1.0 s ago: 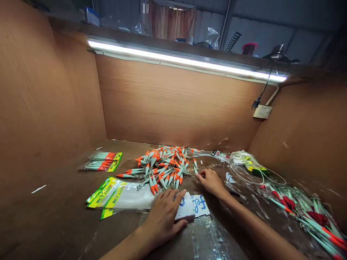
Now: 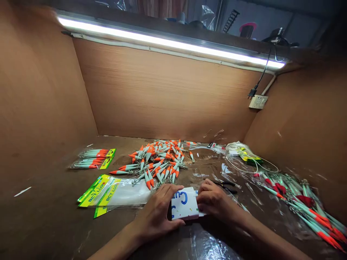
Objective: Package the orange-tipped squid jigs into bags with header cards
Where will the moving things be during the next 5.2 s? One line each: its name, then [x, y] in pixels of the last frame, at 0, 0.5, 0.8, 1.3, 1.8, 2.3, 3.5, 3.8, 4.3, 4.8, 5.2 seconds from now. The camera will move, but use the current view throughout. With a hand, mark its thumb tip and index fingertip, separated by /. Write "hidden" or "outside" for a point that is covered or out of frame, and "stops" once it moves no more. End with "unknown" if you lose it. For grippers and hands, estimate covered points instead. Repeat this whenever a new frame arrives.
white folded card sleeve with blue lettering: [187, 204] [191, 199] [188, 191] [187, 202] [190, 206] [189, 201] [189, 202] [188, 202] [187, 194] [189, 196] [188, 201]
orange-tipped squid jig: [200, 181] [198, 211] [195, 201] [201, 211] [198, 217] [197, 211] [196, 213] [196, 213] [195, 204] [197, 205] [196, 211]
orange-tipped squid jig: [191, 156] [191, 156] [195, 152] [199, 201] [196, 206] [195, 200] [196, 205] [195, 205] [193, 197] [195, 199] [195, 204]
orange-tipped squid jig: hidden hidden hidden hidden hidden [204, 157] [194, 198] [193, 197] [192, 190] [195, 192] [194, 198]
orange-tipped squid jig: hidden hidden hidden hidden hidden hidden hidden [176, 145] [202, 154] [195, 183] [193, 193]
left hand: [179, 222]/[185, 190] [175, 214]/[180, 184] [176, 212]/[178, 181] [178, 221]/[184, 189] [176, 227]/[183, 191] [174, 220]/[181, 187] [175, 222]/[182, 187] [175, 222]/[181, 186] [172, 213]/[178, 181] [176, 214]/[180, 182] [174, 220]/[180, 184]
right hand: [197, 204]/[196, 206] [196, 154]/[189, 153] [200, 153]/[198, 154] [201, 202]/[202, 205] [176, 170]/[172, 171] [207, 156]/[207, 151] [182, 150]/[182, 150] [175, 145]/[177, 143] [208, 153]/[206, 152] [200, 185]/[199, 183] [185, 161]/[187, 165]

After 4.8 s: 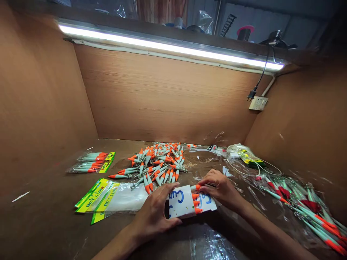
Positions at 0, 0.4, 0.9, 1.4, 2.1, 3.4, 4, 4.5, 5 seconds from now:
white folded card sleeve with blue lettering: [190, 201] [189, 207] [187, 198] [186, 193] [193, 208] [210, 220] [205, 200] [214, 207] [215, 215]
clear bag with yellow header card: [120, 198] [120, 198] [120, 198] [120, 198] [120, 198] [173, 207] [155, 206] [160, 216] [158, 220]
orange-tipped squid jig: [198, 211] [196, 217] [194, 208] [192, 203] [202, 219] hidden hidden hidden hidden
orange-tipped squid jig: [196, 204] [195, 210] [192, 201] [191, 197] [201, 212] hidden hidden hidden hidden
orange-tipped squid jig: [195, 196] [194, 203] [191, 194] [191, 191] [200, 207] hidden hidden hidden hidden
orange-tipped squid jig: [196, 188] [193, 198] [190, 188] [191, 186] [199, 203] hidden hidden hidden hidden
orange-tipped squid jig: hidden hidden [180, 148] [205, 175] [198, 197] hidden hidden hidden hidden
left hand: [176, 220]/[180, 186] [175, 226]/[181, 188] [171, 216]/[175, 181] [172, 206]/[174, 179] [179, 225]/[186, 196] [185, 203]/[182, 176] [169, 184]/[167, 193] [175, 204]/[170, 211] [178, 213]/[178, 205]
right hand: [201, 190]/[199, 187] [186, 164]/[187, 169] [179, 152]/[179, 149] [214, 175]/[211, 172] [201, 199]/[195, 200] [192, 199]/[189, 199] [193, 224]/[191, 203] [230, 227]/[221, 199] [233, 227]/[221, 200]

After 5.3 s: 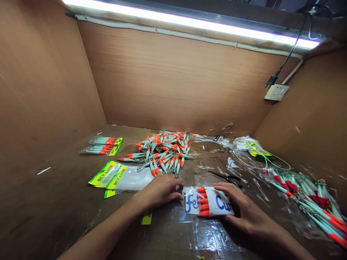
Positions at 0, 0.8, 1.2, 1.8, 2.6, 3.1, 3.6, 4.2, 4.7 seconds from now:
white folded card sleeve with blue lettering: [209, 201] [207, 199] [206, 202] [206, 196] [202, 195] [205, 197] [206, 198] [201, 198] [204, 204]
clear bag with yellow header card: [162, 201] [163, 199] [162, 199] [166, 192] [183, 191] [186, 196] [187, 197] [184, 197] [170, 203]
left hand: [182, 198]/[184, 188] [190, 197]/[190, 199] [195, 205]/[195, 206] [191, 195]/[191, 199] [189, 212]/[196, 184] [195, 223]/[199, 191] [192, 221]/[195, 192] [197, 226]/[199, 191] [203, 232]/[202, 185]
right hand: [228, 214]/[217, 189] [220, 215]/[210, 184] [218, 216]/[201, 188] [220, 212]/[203, 178] [218, 210]/[206, 193] [224, 211]/[210, 190] [225, 211]/[210, 185] [216, 217]/[203, 194] [213, 223]/[202, 200]

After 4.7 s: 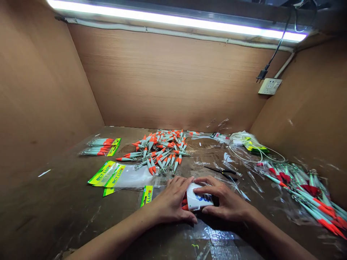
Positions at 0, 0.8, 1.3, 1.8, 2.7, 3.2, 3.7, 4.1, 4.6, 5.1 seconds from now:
white folded card sleeve with blue lettering: [198, 197] [167, 144] [139, 145] [181, 156] [193, 137] [215, 147] stops
clear bag with yellow header card: [164, 197] [175, 173] [167, 161] [184, 181] [181, 186] [185, 191] [187, 192] stops
left hand: [197, 223]/[197, 180] [183, 159]/[183, 143] [161, 162]/[166, 139] [182, 162]/[194, 145] [168, 156]/[191, 156] [172, 150]/[193, 152] [189, 178]/[185, 184] [189, 180]/[184, 183] [190, 183]/[185, 181] [187, 183]/[187, 180]
right hand: [206, 214]/[195, 194] [213, 160]/[222, 130] [210, 162]/[212, 145] [209, 158]/[207, 145] [205, 126]/[204, 119] [191, 158]/[187, 149] [201, 163]/[200, 159] [203, 166]/[196, 166] [193, 171]/[194, 172] [191, 172]/[190, 172]

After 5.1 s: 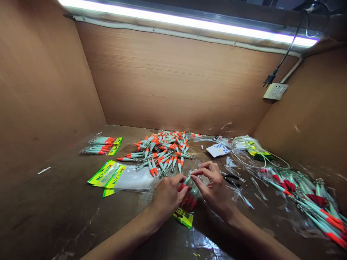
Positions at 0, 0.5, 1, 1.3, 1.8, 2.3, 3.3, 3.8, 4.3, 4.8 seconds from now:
clear bag with yellow header card: [188, 199] [185, 204] [184, 211] [180, 207] [184, 208] [183, 209] [181, 220] [181, 218] [193, 187] [191, 183]
left hand: [189, 188]/[189, 184] [191, 188]/[186, 188] [189, 198]/[189, 185] [185, 196]/[187, 182] [185, 217]/[183, 187] [183, 223]/[182, 194] [175, 209]/[174, 194] [181, 200]/[182, 194] [193, 175]/[186, 177] [192, 177]/[186, 181]
right hand: [194, 176]/[193, 176] [203, 171]/[199, 169] [197, 186]/[194, 183] [195, 183]/[193, 186] [190, 184]/[188, 183] [191, 184]/[189, 185] [190, 187]/[185, 189] [194, 184]/[189, 184] [194, 180]/[190, 178] [193, 178]/[191, 180]

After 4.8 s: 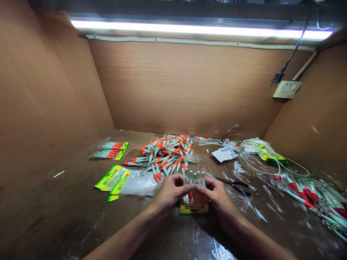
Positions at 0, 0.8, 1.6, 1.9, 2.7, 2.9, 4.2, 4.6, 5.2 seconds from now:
clear bag with yellow header card: [194, 190] [197, 191] [190, 215] [190, 218] [186, 219] [185, 220] [186, 224] [183, 220] [183, 223]
left hand: [194, 184]/[189, 188] [196, 185]/[196, 184] [194, 197]/[188, 200] [195, 199]/[189, 203] [196, 204]/[190, 205] [197, 205]/[188, 204] [196, 203]/[190, 208] [195, 205]/[192, 204] [195, 209]/[193, 196]
right hand: [196, 185]/[194, 187] [197, 183]/[198, 185] [204, 183]/[202, 184] [201, 185]/[201, 187] [200, 189]/[200, 189] [199, 189]/[199, 189] [199, 190]/[199, 191] [199, 192]/[199, 191] [200, 188]/[199, 182]

